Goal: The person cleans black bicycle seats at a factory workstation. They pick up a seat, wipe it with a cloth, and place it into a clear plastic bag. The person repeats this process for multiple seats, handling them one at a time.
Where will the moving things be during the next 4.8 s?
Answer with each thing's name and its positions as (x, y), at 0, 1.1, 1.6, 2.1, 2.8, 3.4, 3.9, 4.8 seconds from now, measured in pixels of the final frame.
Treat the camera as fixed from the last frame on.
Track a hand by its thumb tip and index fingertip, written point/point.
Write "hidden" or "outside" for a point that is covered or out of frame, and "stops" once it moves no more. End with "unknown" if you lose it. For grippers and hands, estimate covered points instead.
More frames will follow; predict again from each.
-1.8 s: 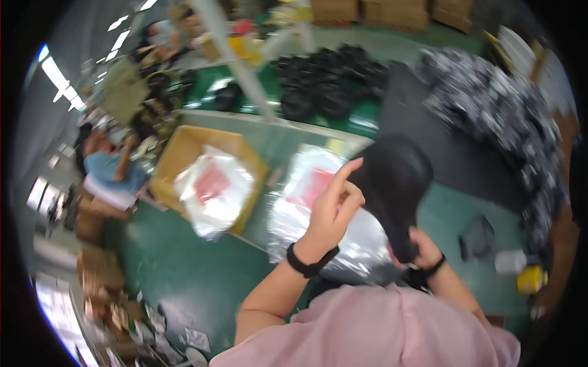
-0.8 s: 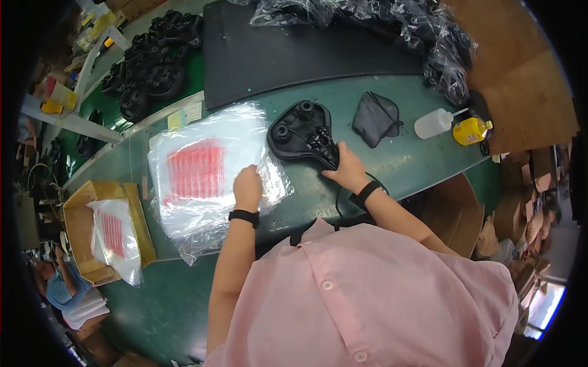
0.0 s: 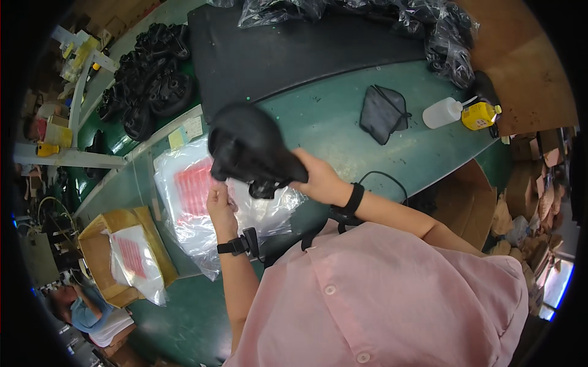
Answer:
black bicycle seat: (253, 150) (221, 213) (231, 150) outside outside stops
black bicycle seat: (173, 93) (173, 93) (173, 93) (173, 93) (180, 104) (220, 146) (303, 148) (298, 149)
clear plastic bag: (230, 197) (220, 206) (239, 157) outside outside stops
left hand: (225, 185)/(227, 190) (170, 219)/(173, 211) (300, 240)/(302, 229) (193, 169)/(200, 168) (175, 126)/(168, 127) (186, 189)/(174, 167) (221, 170)/(217, 171) (240, 181)/(242, 193)
right hand: (292, 185)/(290, 158) (265, 206)/(245, 194) (247, 185)/(258, 163) outside (269, 159)/(261, 143) (291, 168)/(270, 172) (342, 182)/(328, 182) (318, 183)/(317, 163)

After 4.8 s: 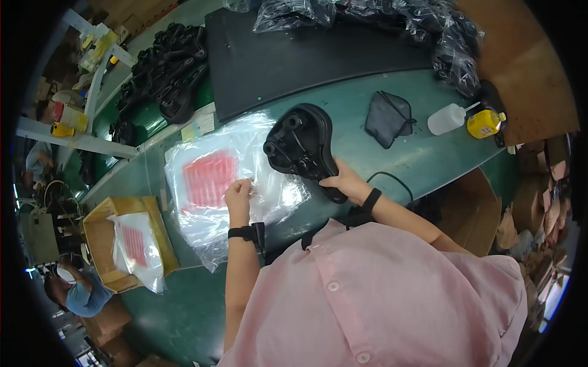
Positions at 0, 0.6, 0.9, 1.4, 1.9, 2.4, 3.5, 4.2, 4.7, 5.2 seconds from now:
black bicycle seat: (303, 147) (227, 163) (238, 180) (244, 162) (367, 26) hidden (394, 67) stops
black bicycle seat: (180, 97) (180, 97) (180, 97) (180, 97) (180, 97) (188, 103) (265, 153) (343, 134) (332, 145) (249, 146)
clear plastic bag: (234, 183) (231, 195) (231, 197) (237, 166) (363, 30) hidden (396, 68) stops
clear plastic bag: hidden hidden hidden hidden (238, 186) (238, 186) (238, 186) (238, 186) (233, 182) (226, 197)
left hand: (247, 177)/(248, 189) (235, 186)/(232, 176) (194, 197)/(201, 197) (248, 216)/(251, 212) (193, 143)/(199, 141) (177, 116)/(179, 121) (203, 181)/(193, 148) (270, 184)/(252, 172) (260, 173)/(260, 186) (252, 178)/(254, 178)
right hand: (321, 181)/(321, 163) (262, 191)/(258, 170) (275, 190)/(265, 174) (269, 186)/(267, 172) (388, 48)/(380, 40) (293, 166)/(288, 159) (311, 177)/(294, 148) (353, 168)/(360, 147) (346, 172)/(343, 166) (284, 182)/(281, 153)

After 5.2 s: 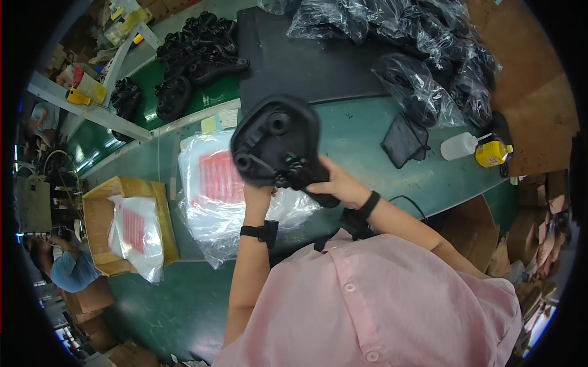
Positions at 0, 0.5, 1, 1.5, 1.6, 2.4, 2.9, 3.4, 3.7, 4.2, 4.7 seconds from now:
black bicycle seat: (278, 147) (285, 140) (249, 190) (297, 136) (318, 124) hidden hidden hidden hidden hidden hidden
black bicycle seat: (216, 67) (216, 67) (216, 67) (216, 67) (216, 67) (216, 67) (214, 71) (231, 124) (272, 132) (315, 137) (363, 144)
clear plastic bag: (241, 195) (249, 196) (253, 188) (305, 143) (323, 129) hidden hidden hidden hidden hidden hidden
left hand: (270, 179)/(272, 180) (205, 198)/(211, 196) (215, 194)/(220, 185) (340, 232)/(345, 221) (351, 225)/(362, 208) (210, 94)/(209, 101) (205, 94)/(206, 95) (222, 162)/(221, 151) (239, 158)/(221, 140) (360, 176)/(365, 135) (299, 182)/(283, 167)
right hand: (309, 187)/(306, 158) (300, 170)/(301, 152) (285, 194)/(277, 179) (302, 171)/(304, 161) (324, 160)/(323, 151) (308, 123)/(307, 127) (290, 97)/(287, 69) (278, 153)/(271, 118) (305, 177)/(304, 138) (372, 182)/(343, 196) (375, 184)/(386, 161)

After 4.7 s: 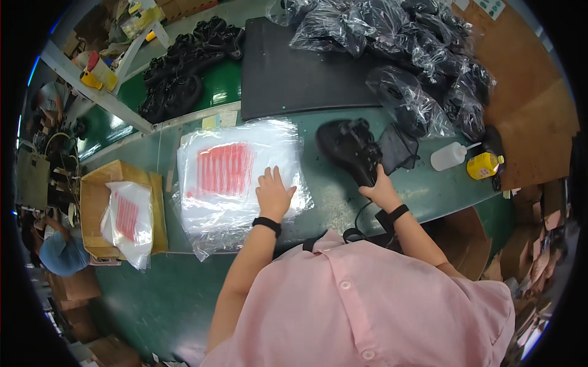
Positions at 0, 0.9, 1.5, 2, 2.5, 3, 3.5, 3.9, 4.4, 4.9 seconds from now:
black bicycle seat: (351, 149) (320, 151) (272, 145) (250, 160) (253, 175) (304, 138) (460, 15) stops
black bicycle seat: (184, 94) (184, 94) (184, 94) (184, 94) (184, 94) (184, 94) (184, 94) (184, 94) (183, 90) (231, 160)
clear plastic bag: (239, 182) (238, 178) (228, 186) (228, 184) (238, 177) (315, 140) (459, 14) stops
left hand: (288, 184)/(274, 169) (256, 173)/(258, 174) (215, 190)/(218, 187) (226, 184)/(231, 189) (242, 210)/(247, 199) (351, 212)/(360, 198) (206, 161)/(210, 158) (175, 111)/(178, 123) (185, 110)/(179, 119) (208, 174)/(221, 156)
right hand: (361, 188)/(373, 167) (334, 185)/(330, 173) (282, 174)/(285, 162) (289, 183)/(287, 159) (286, 198)/(282, 182) (313, 168)/(322, 150) (390, 23)/(386, 24) (312, 123)/(313, 127) (317, 121)/(316, 124) (298, 158)/(269, 118)

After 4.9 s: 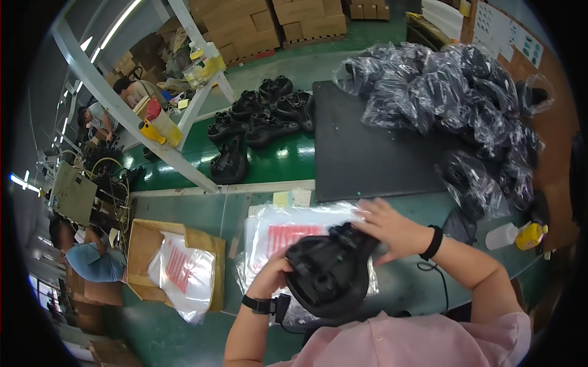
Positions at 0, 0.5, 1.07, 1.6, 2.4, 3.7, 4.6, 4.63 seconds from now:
black bicycle seat: (329, 271) (393, 245) (423, 265) (414, 291) (415, 276) (403, 254) (393, 264) (393, 264)
left hand: (288, 262)/(301, 242) (415, 314)/(435, 287) (385, 259)/(375, 230) (385, 261)/(383, 241) (393, 256)/(385, 223) (362, 247)/(353, 221) (441, 223)/(430, 212) (437, 222)/(426, 212)
right hand: (378, 256)/(358, 218) (427, 247)/(387, 263) (444, 275)/(414, 298) (437, 294)/(401, 314) (431, 269)/(399, 302) (424, 252)/(393, 288) (490, 236)/(508, 240) (489, 234)/(508, 237)

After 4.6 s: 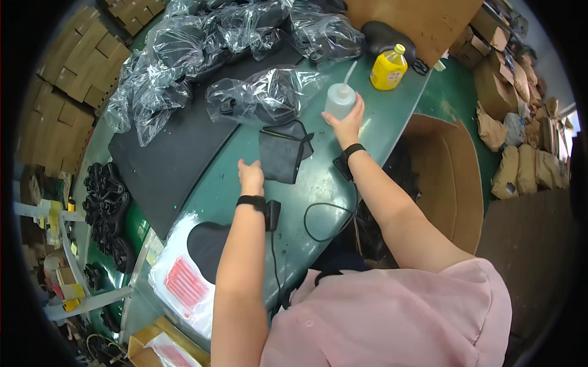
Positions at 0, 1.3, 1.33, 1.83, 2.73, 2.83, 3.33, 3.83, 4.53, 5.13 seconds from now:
black bicycle seat: (210, 249) (210, 249) (210, 249) (210, 249) (210, 249) (210, 249) (231, 244) stops
translucent white squeeze bottle: (339, 103) (325, 233) (324, 234) (326, 232) (344, 130) stops
dark grey cloth: (283, 152) (256, 194) (255, 195) (253, 201) (301, 221) (299, 218) (280, 195) (257, 188) (233, 219) (232, 209)
left hand: (261, 157)/(248, 156) (231, 192)/(238, 180) (231, 193)/(238, 180) (228, 200)/(235, 187) (279, 216)/(292, 203) (277, 226)/(282, 211) (223, 253)/(226, 242) (226, 254)/(227, 246) (219, 254)/(224, 248) (212, 253)/(222, 247)
right hand: (331, 115)/(360, 99) (318, 233)/(304, 207) (318, 233)/(304, 207) (325, 236)/(312, 207) (343, 207)/(314, 212) (328, 208)/(313, 204) (289, 196)/(285, 192) (260, 204)/(271, 202) (245, 234)/(248, 221) (251, 224)/(243, 213)

